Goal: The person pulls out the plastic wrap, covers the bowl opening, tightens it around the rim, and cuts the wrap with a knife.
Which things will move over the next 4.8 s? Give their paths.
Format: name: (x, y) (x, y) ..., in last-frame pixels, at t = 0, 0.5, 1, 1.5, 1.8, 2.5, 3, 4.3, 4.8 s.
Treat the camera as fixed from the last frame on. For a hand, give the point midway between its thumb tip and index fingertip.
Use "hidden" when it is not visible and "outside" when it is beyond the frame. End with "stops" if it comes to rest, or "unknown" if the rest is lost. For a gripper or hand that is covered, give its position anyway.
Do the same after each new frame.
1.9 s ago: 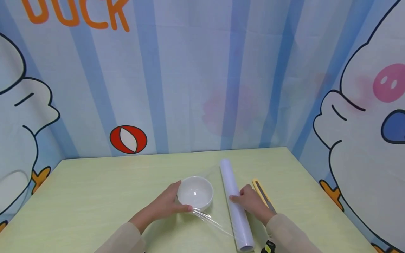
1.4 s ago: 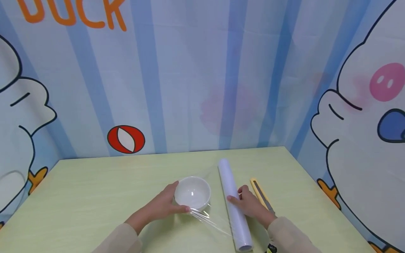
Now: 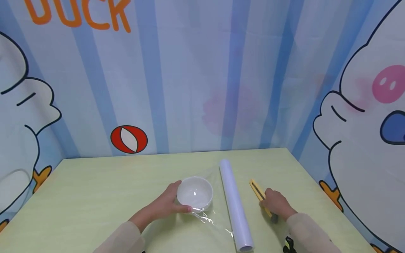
yellow utility knife: (263, 200) (259, 189) (250, 188) (250, 189) (251, 192) (251, 194) (251, 198) (252, 203) (252, 206)
right hand: (259, 195) (251, 183) (244, 185) (244, 185) (244, 186) (241, 185) (240, 187) (242, 188) (241, 191)

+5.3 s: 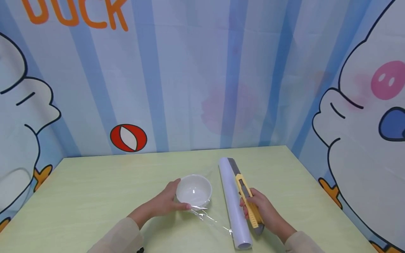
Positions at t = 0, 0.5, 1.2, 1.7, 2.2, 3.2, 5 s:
yellow utility knife: (249, 202) (251, 201) (258, 208) (249, 208) (246, 208) (224, 184) (226, 193)
left hand: (188, 186) (189, 183) (201, 165) (205, 169) (204, 165) (205, 167) (208, 165)
right hand: (240, 191) (241, 188) (246, 192) (240, 194) (238, 193) (220, 174) (220, 187)

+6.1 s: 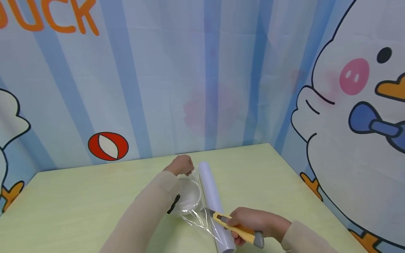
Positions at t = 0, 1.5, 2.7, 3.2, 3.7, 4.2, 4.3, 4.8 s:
yellow utility knife: (237, 228) (236, 250) (243, 208) (249, 207) (250, 206) (253, 206) (253, 207) (257, 206)
clear plastic wrap sheet: (197, 204) (194, 201) (188, 199) stops
left hand: (193, 167) (183, 169) (176, 194) stops
right hand: (225, 220) (241, 248) (231, 188) (238, 188) (240, 189) (243, 193) (244, 193) (250, 196)

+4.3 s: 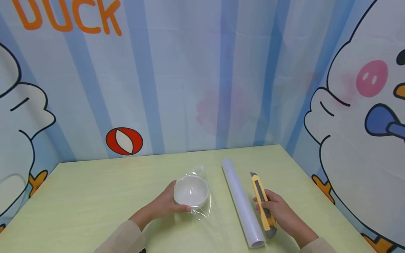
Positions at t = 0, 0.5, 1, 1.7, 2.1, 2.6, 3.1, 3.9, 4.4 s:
yellow utility knife: (264, 204) (268, 204) (272, 202) stops
right hand: (255, 191) (261, 195) (264, 189) (266, 190) (268, 192) (250, 166) (202, 164) (200, 179) (203, 184)

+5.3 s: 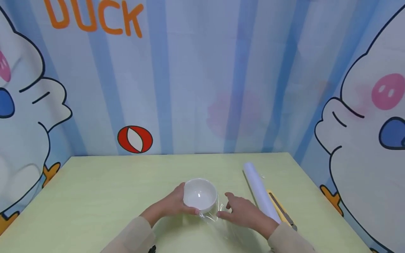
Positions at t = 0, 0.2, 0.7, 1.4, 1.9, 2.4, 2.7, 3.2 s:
right hand: (219, 199) (216, 214) (223, 215) (214, 202) (216, 195) (217, 191) (215, 188) (212, 190)

